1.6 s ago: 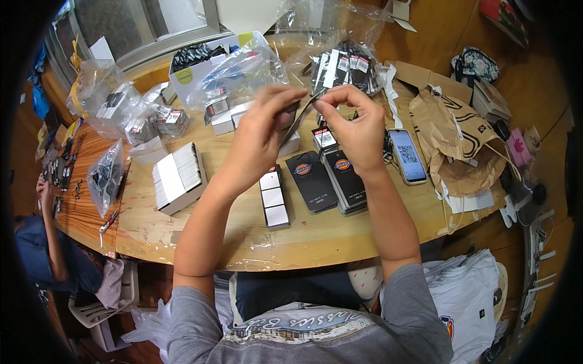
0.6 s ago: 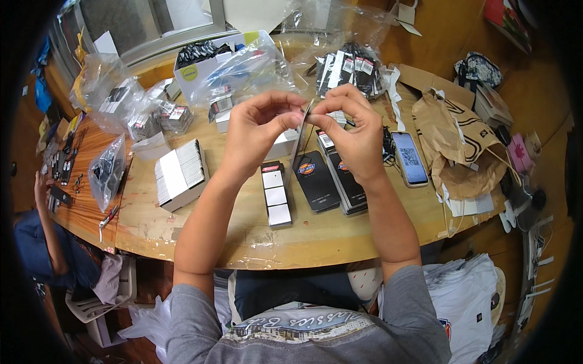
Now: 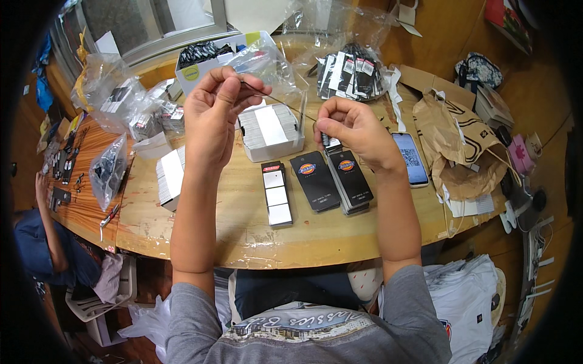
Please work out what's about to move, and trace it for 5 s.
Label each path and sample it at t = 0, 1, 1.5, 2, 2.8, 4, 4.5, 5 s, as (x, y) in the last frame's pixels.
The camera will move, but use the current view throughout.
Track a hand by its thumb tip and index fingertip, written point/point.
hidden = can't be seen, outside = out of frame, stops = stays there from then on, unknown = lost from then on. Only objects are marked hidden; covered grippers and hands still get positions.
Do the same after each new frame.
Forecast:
black hang tag set with barcode label and cord: (302, 113) (296, 174) (297, 182) (289, 175) (283, 294) (233, 235) stops
black hang tag set with barcode label and cord: hidden hidden hidden hidden hidden (310, 178) (315, 181) (299, 148)
left hand: (239, 78)/(244, 78) (305, 118)/(296, 99) (307, 122)/(295, 102) (280, 101)/(283, 77) (296, 281)/(311, 278) (253, 201)/(258, 177) (270, 171)/(260, 150) (290, 128)/(288, 134)
right hand: (318, 124)/(316, 123) (334, 114)/(332, 102) (328, 118)/(328, 108) (312, 137)/(315, 126) (284, 246)/(283, 240) (301, 233)/(294, 218) (314, 174)/(305, 147) (309, 117)/(309, 112)

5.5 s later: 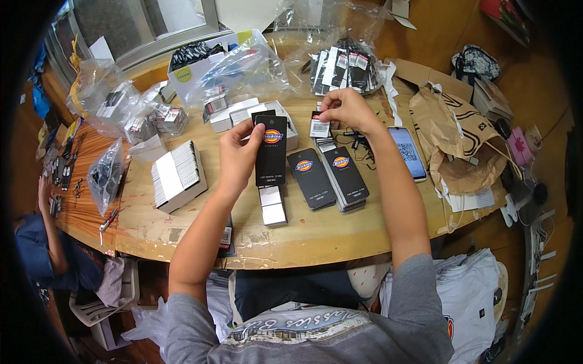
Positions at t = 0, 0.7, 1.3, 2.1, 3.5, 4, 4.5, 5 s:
black hang tag set with barcode label and cord: (271, 150) (288, 159) (304, 168) (367, 166) (313, 167) (321, 168) (309, 168) (313, 162)
left hand: (262, 126)/(265, 121) (283, 137)/(284, 131) (303, 139)/(307, 137) (373, 139)/(374, 139) (318, 166)/(311, 150) (314, 179)/(327, 151) (302, 161)/(296, 147) (301, 168)/(305, 152)
right hand: (319, 123)/(321, 114) (351, 146)/(363, 142) (353, 140)/(364, 142) (384, 109)/(380, 103) (343, 160)/(345, 158) (344, 148)/(345, 150) (331, 154)/(333, 155) (328, 156)/(331, 156)

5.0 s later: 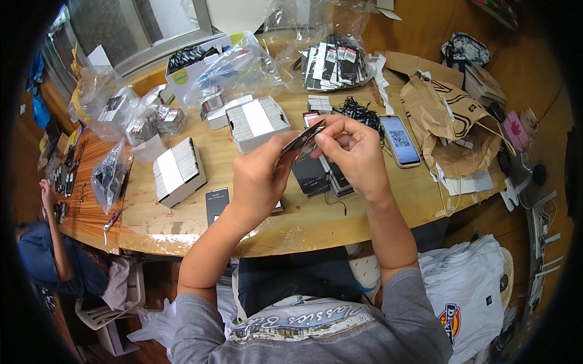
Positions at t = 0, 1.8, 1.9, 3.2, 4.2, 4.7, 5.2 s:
black hang tag set with barcode label and cord: (302, 143) (302, 165) (302, 169) (310, 192) (302, 201) (308, 220) (335, 267)
left hand: (293, 151)/(295, 134) (296, 153)/(298, 140) (296, 154)/(297, 142) (312, 168)/(316, 143) (315, 175)/(313, 143) (323, 180)/(323, 148) (329, 273)/(328, 242)
right hand: (318, 138)/(321, 139) (310, 153)/(318, 148) (309, 153)/(318, 149) (335, 166)/(334, 153) (339, 168)/(336, 157) (336, 177)/(335, 164) (331, 221)/(337, 210)

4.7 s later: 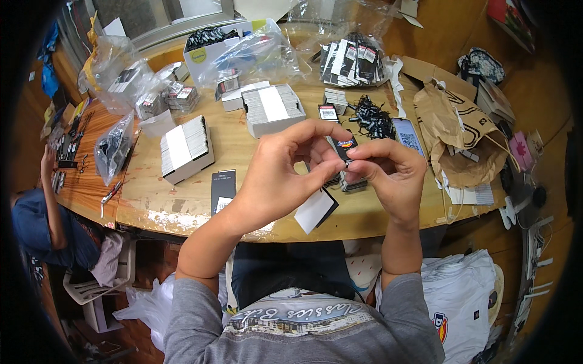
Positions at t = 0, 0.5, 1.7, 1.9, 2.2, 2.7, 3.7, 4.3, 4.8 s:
black hang tag set with barcode label and cord: (316, 208) (335, 259) (219, 214) (230, 203) stops
black hang tag set with barcode label and cord: hidden (275, 168) (275, 168) (275, 168) (277, 169) (276, 142) (293, 124) (322, 125) (322, 124)
left hand: (340, 167)/(343, 136) (331, 265)/(333, 233) (209, 203)/(222, 200) (241, 176)/(249, 162) (269, 173)/(265, 132) (272, 128)/(267, 113) (288, 108)/(282, 107) (318, 103)/(314, 100) (318, 103)/(317, 98)
right hand: (353, 166)/(353, 153) (342, 210)/(350, 199) (281, 272)/(274, 267) (294, 254)/(288, 245) (321, 163)/(307, 131) (310, 130)/(307, 114) (328, 114)/(325, 101) (334, 92)/(339, 88) (354, 99)/(353, 93)

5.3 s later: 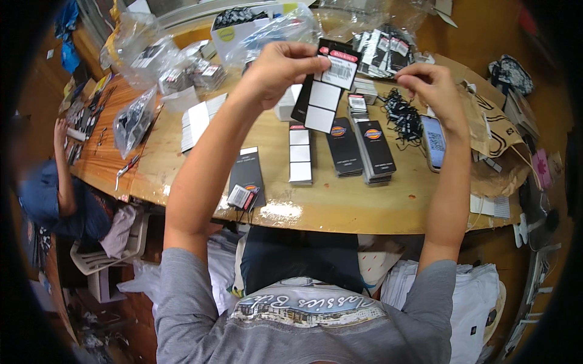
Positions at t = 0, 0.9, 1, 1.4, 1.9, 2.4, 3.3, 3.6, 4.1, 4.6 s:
black hang tag set with barcode label and cord: (325, 87) (311, 105) (311, 105) (300, 110) (302, 117) (310, 117) (309, 108) (308, 107) (315, 101) (325, 108)
left hand: (329, 66)/(327, 61) (320, 83)/(301, 81) (320, 84)/(298, 82) (295, 72)/(302, 69) (309, 90)/(301, 86) (318, 90)/(306, 84) (325, 93)/(319, 75) (327, 93)/(322, 76) (327, 99)/(328, 83) (327, 115)/(339, 94)
right hand: (401, 79)/(398, 77) (338, 79)/(346, 75) (338, 78)/(346, 75) (336, 81)/(346, 77) (351, 87)/(361, 88) (361, 91)/(358, 79) (350, 95)/(351, 94) (349, 95)/(350, 93) (345, 96)/(347, 98) (348, 98)/(349, 100)

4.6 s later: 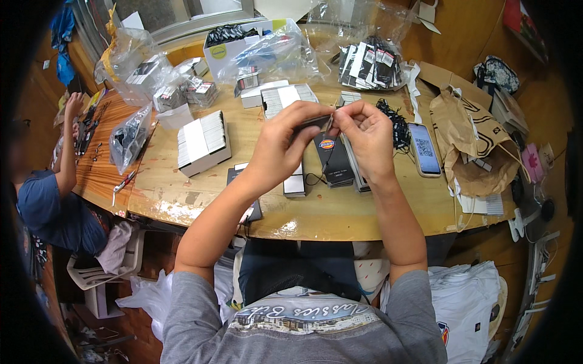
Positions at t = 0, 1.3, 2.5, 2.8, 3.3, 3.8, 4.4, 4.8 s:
black hang tag set with barcode label and cord: (315, 124) (313, 139) (297, 139) (292, 149) (289, 159) (328, 187) (316, 184) (316, 207)
left hand: (317, 130)/(328, 110) (306, 133)/(315, 111) (296, 122)/(297, 121) (277, 120)/(280, 120) (277, 121)/(278, 117) (326, 163)/(329, 145) (331, 172)/(329, 142) (339, 184)/(342, 151)
right hand: (336, 113)/(338, 115) (339, 132)/(342, 133) (330, 159)/(327, 149) (348, 159)/(342, 149) (349, 170)/(345, 154) (352, 175)/(353, 162) (353, 178)/(355, 165) (355, 187)/(358, 176)

